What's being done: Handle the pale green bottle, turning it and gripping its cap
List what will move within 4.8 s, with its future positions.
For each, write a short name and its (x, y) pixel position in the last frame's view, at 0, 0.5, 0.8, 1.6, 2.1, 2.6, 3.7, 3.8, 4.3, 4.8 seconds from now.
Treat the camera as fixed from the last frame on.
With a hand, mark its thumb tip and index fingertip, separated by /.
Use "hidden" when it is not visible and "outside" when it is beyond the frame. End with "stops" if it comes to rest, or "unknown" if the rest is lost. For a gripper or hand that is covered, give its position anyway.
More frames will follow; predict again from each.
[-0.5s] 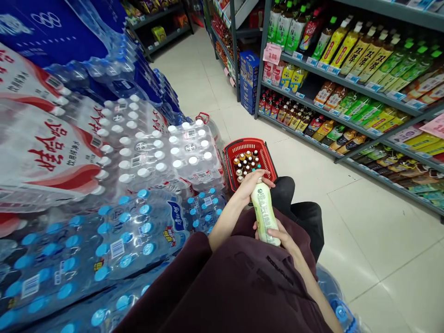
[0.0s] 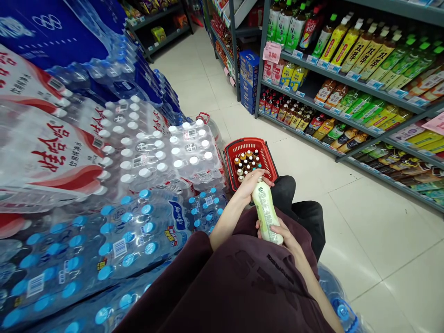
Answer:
pale green bottle with white cap: (267, 212) (268, 212) (268, 212) (270, 209) (275, 221) (270, 208) (274, 213) (273, 212) (273, 212) (269, 207)
left hand: (266, 170)/(268, 173) (265, 170)/(266, 173) (266, 170)/(266, 173) (279, 181)/(277, 176) (285, 192)/(287, 183) (281, 181)/(276, 174) (275, 177)/(272, 172) stops
right hand: (270, 225)/(263, 216) (276, 210)/(260, 218) (277, 210)/(258, 217) (270, 223)/(270, 211) (284, 225)/(264, 224) (262, 223)/(270, 207) (283, 209)/(261, 217) (283, 209)/(261, 217) (280, 211)/(261, 216) (274, 220)/(267, 208)

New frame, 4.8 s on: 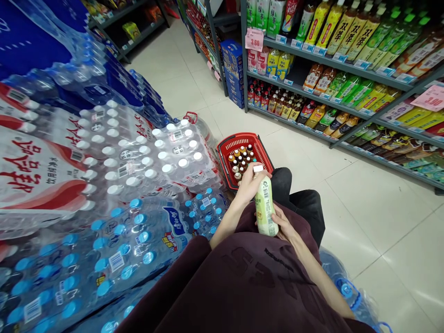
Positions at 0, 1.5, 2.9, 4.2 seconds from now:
pale green bottle with white cap: (264, 203) (271, 203) (272, 210) (294, 180)
left hand: (266, 171)/(263, 167) (267, 172)/(266, 162) (262, 170)/(257, 168) (311, 136)/(302, 143)
right hand: (271, 215)/(263, 204) (279, 206)/(262, 208) (272, 216)/(267, 209) (277, 196)/(289, 176)

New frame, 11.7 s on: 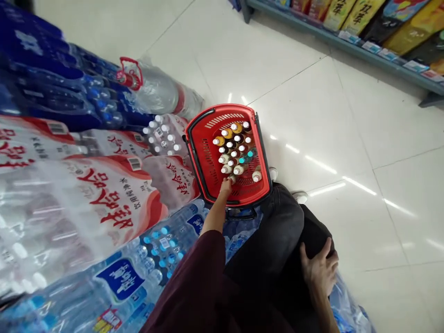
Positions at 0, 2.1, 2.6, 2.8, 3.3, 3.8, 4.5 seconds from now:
pale green bottle with white cap: (231, 180) outside outside outside outside outside outside
right hand: (306, 244)/(332, 241) outside outside outside outside outside outside

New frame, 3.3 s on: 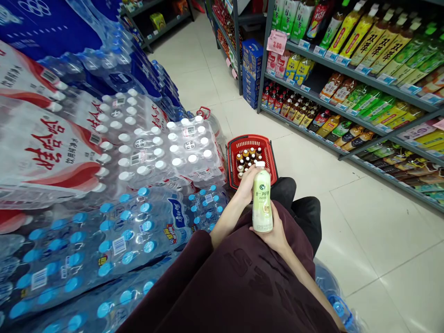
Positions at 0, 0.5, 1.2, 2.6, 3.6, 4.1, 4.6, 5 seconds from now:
pale green bottle with white cap: (262, 199) (262, 199) (263, 198) (273, 199) (262, 199) stops
left hand: (263, 167)/(264, 167) (263, 168)/(264, 167) (264, 171)/(265, 168) (276, 196)/(275, 170) (255, 169)/(265, 168) stops
right hand: (251, 229)/(267, 199) (251, 229)/(265, 201) (264, 213)/(263, 203) (270, 214)/(274, 203) (259, 238)/(263, 208) stops

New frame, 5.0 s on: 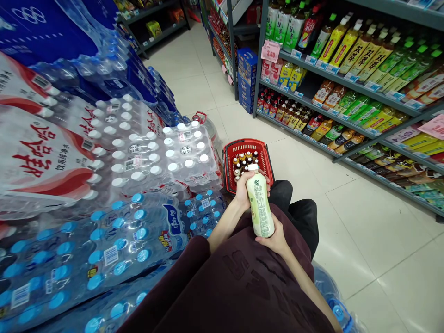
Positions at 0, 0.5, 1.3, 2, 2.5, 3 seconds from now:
pale green bottle with white cap: (260, 203) (263, 201) (264, 198) (264, 200) (270, 197) (271, 197)
right hand: (254, 239)/(260, 214) (255, 232)/(264, 210) (267, 220)/(277, 207) (265, 227)/(275, 216) (285, 211)/(270, 226) (284, 209)/(275, 230)

